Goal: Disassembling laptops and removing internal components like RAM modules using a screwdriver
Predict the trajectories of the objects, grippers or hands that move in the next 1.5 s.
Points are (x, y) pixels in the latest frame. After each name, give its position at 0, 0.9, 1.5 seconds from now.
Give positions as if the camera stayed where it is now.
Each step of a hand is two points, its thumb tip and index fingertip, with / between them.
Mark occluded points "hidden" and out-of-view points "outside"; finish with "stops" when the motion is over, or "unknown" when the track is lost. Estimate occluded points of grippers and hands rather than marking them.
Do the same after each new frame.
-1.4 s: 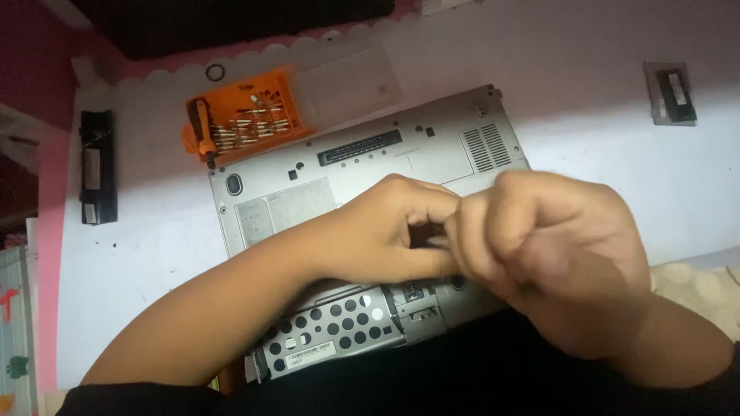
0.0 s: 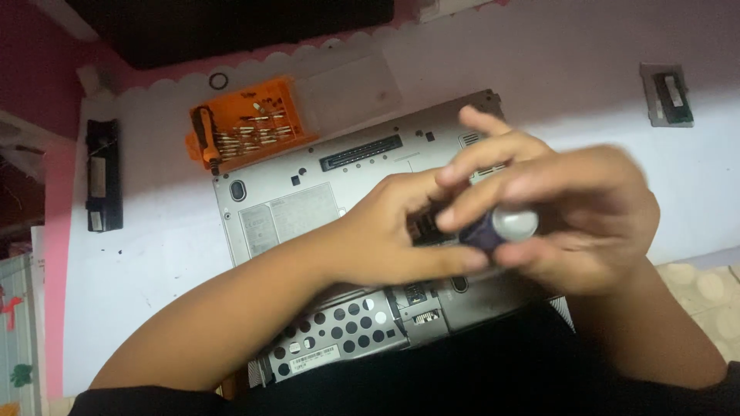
left hand: (483, 261)/(496, 214) (477, 257)/(499, 211) (483, 265)/(465, 222)
right hand: (506, 263)/(494, 193) (537, 272)/(493, 228) (518, 256)/(519, 203)

